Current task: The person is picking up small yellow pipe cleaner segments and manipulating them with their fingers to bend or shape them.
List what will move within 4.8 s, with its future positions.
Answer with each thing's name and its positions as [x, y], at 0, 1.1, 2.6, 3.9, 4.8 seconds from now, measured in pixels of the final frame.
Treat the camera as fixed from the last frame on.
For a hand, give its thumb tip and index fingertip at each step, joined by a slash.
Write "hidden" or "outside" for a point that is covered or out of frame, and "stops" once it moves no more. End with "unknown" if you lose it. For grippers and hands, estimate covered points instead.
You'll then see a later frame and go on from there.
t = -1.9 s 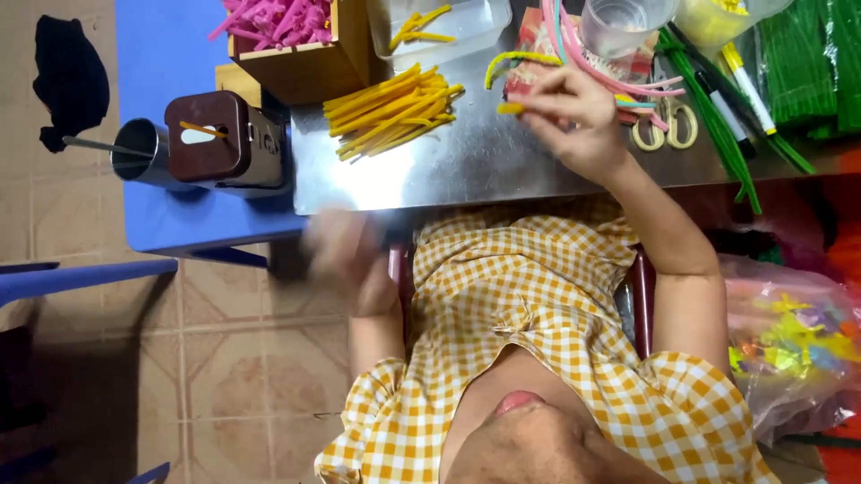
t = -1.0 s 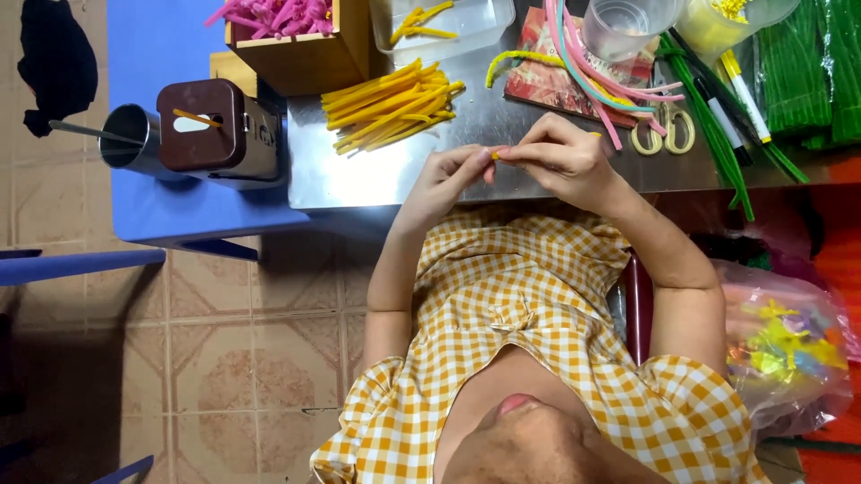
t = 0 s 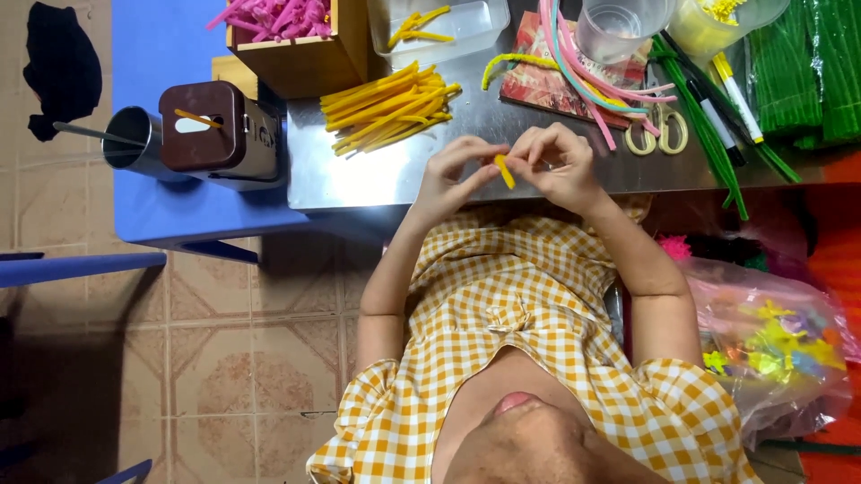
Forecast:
yellow pipe cleaner segment: [504, 169] [492, 156] [518, 154] [504, 150] [505, 134]
left hand: [500, 168]/[504, 146] [501, 158]/[501, 148] [502, 163]/[505, 159] [502, 147]/[503, 147] [499, 140]/[501, 131]
right hand: [501, 158]/[526, 162] [507, 155]/[500, 151] [507, 159]/[515, 174] [507, 151]/[503, 149] [506, 140]/[503, 134]

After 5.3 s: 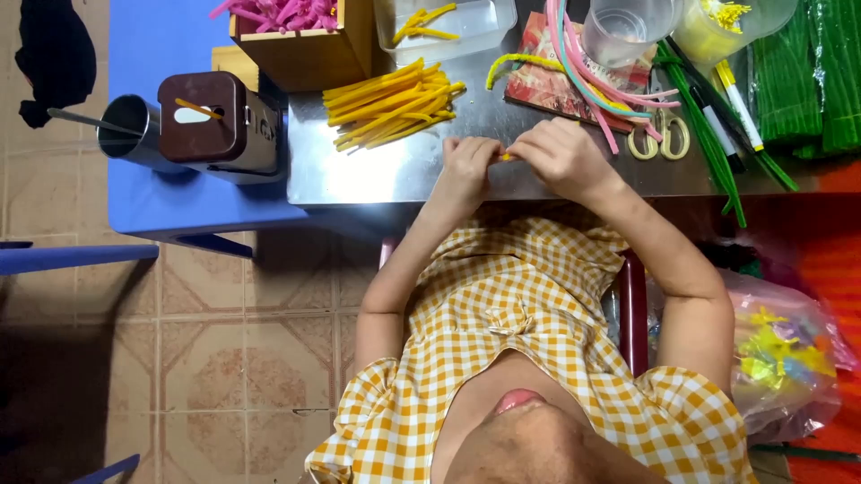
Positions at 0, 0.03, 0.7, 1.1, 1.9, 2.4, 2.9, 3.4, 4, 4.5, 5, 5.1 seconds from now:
yellow pipe cleaner segment: [509, 156] [508, 155] [507, 159] [506, 169] [504, 187] [490, 149] [489, 140] [502, 172] [523, 162] [512, 178] [504, 180] [503, 181]
left hand: [496, 148]/[503, 149] [495, 149]/[501, 150] [502, 160]/[504, 161] [497, 169]/[504, 169] [503, 188]/[500, 192] [488, 146]/[489, 139] [488, 140]/[484, 134] [498, 157]/[491, 172] [511, 154]/[507, 159] [505, 169]/[516, 171] [496, 177]/[489, 187] [493, 192]/[485, 188]
right hand: [514, 149]/[514, 149] [513, 150]/[513, 149] [518, 153]/[518, 155] [512, 169]/[510, 166] [509, 182]/[506, 183] [494, 160]/[494, 147] [494, 148]/[496, 141] [508, 166]/[504, 174] [515, 160]/[519, 163] [507, 180]/[505, 173] [497, 183]/[500, 183] [494, 189]/[495, 189]

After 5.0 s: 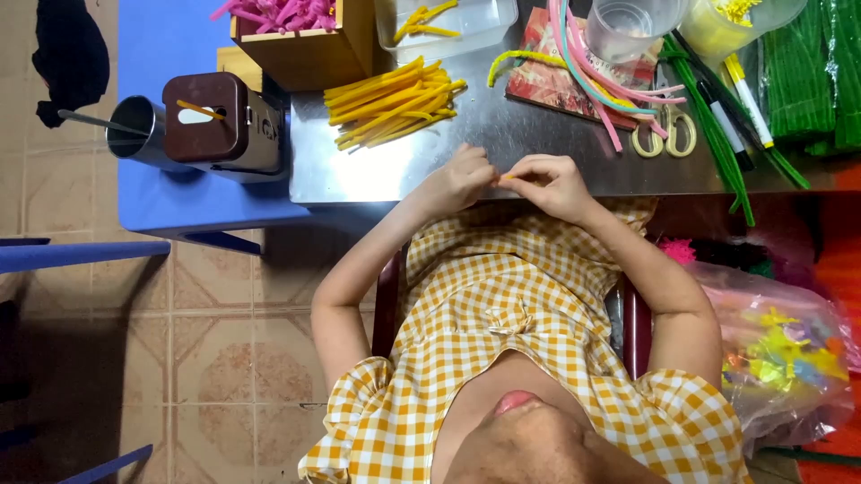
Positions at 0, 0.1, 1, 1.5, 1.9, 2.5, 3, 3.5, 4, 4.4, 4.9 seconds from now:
yellow pipe cleaner segment: [507, 177] [506, 179] [495, 189] [524, 186] [502, 193] [502, 182] [500, 101] [458, 7] stops
yellow pipe cleaner segment: hidden hidden hidden hidden hidden hidden hidden hidden [364, 90] [444, 104] [520, 145]
left hand: [499, 175]/[492, 185] [496, 190]/[488, 186] [492, 180]/[488, 182] [502, 187]/[502, 177] [502, 190]/[504, 205] [488, 175]/[485, 178] [442, 138]/[444, 114] [403, 104]/[417, 96] [344, 77]/[348, 69] [426, 90]/[430, 84] [503, 130]/[507, 150]
right hand: [500, 181]/[503, 181] [498, 187]/[498, 187] [496, 185]/[492, 184] [501, 184]/[505, 180] [500, 192]/[498, 190] [504, 180]/[501, 178] [506, 101]/[503, 97] [441, 24]/outside [430, 93]/[413, 84] [431, 107]/[429, 83] [519, 140]/[518, 140]

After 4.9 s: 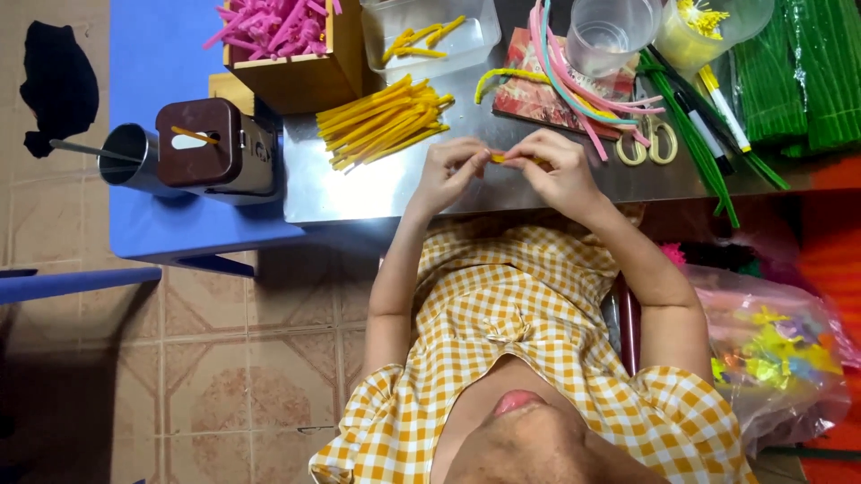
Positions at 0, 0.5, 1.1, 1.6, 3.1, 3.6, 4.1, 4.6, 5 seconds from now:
yellow pipe cleaner segment: [509, 160] [511, 167] [506, 166] [495, 194] [506, 184] [514, 157] [519, 163] [520, 178] [501, 151]
left hand: [492, 147]/[496, 166] [494, 156]/[510, 157] [507, 183]/[513, 161] [477, 190]/[499, 173] [493, 172]/[499, 179] [502, 167]/[503, 162] [506, 167]/[509, 173] [504, 159]/[505, 166] [500, 151]/[505, 146]
right hand: [507, 155]/[506, 156] [509, 162]/[508, 162] [515, 150]/[514, 148] [500, 176]/[515, 187] [497, 189]/[499, 175] [506, 161]/[509, 170] [516, 169]/[515, 164] [506, 175]/[507, 173] [502, 163]/[501, 156]

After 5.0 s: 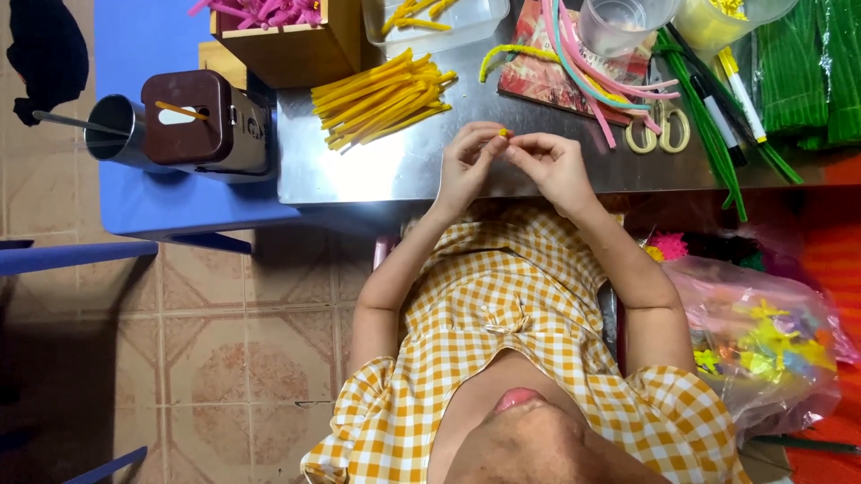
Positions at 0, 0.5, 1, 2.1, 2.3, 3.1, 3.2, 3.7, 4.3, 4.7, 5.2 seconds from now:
yellow pipe cleaner segment: [504, 134] [507, 131] [514, 162] hidden hidden [487, 141] [482, 137] [512, 160] [498, 165] [494, 163] [494, 180]
left hand: [503, 135]/[509, 130] [502, 140]/[504, 124] [510, 167]/[514, 165] [508, 185]/[497, 181] [502, 185]/[503, 185] [490, 136]/[492, 135] [490, 135]/[492, 132] [492, 147]/[487, 146] [485, 152]/[490, 173] [484, 167]/[480, 165] [486, 177]/[478, 192]
right hand: [505, 148]/[504, 139] [509, 146]/[509, 136] [536, 148]/[516, 152] [513, 174]/[517, 176] [518, 175]/[521, 176] [483, 155]/[486, 135] [485, 147]/[486, 133] [493, 148]/[491, 142] [488, 166]/[489, 166] [485, 164]/[489, 175] [489, 181]/[488, 179]

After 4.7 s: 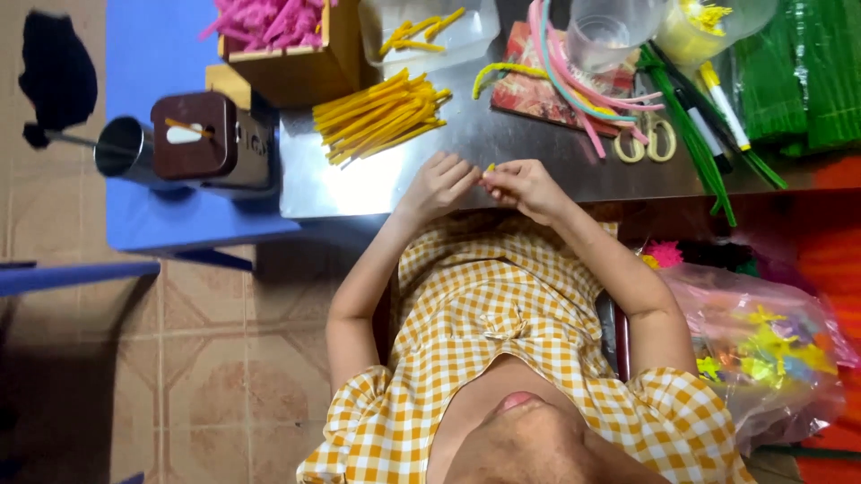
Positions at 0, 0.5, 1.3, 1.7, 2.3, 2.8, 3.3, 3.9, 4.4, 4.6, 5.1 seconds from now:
yellow pipe cleaner segment: [491, 171] [492, 188] [499, 187] [497, 197] [495, 213] [502, 162] [452, 2] hidden hidden hidden hidden
yellow pipe cleaner segment: hidden [406, 133] [406, 133] [406, 133] [406, 133] [406, 133] [410, 129] [498, 164] [505, 152] [521, 164] [502, 163]
left hand: [482, 174]/[478, 172] [483, 185]/[476, 199] [489, 182]/[494, 188] [503, 192]/[495, 192] [480, 201]/[498, 206] [468, 169]/[461, 151] [405, 135]/[400, 135] [492, 174]/[493, 172] [507, 159]/[514, 184] [502, 163]/[517, 160] [493, 151]/[500, 177]
right hand: [482, 172]/[486, 183] [486, 187]/[485, 185] [497, 185]/[495, 182] [502, 193]/[496, 198] [501, 215]/[497, 210] [499, 172]/[501, 169] unknown

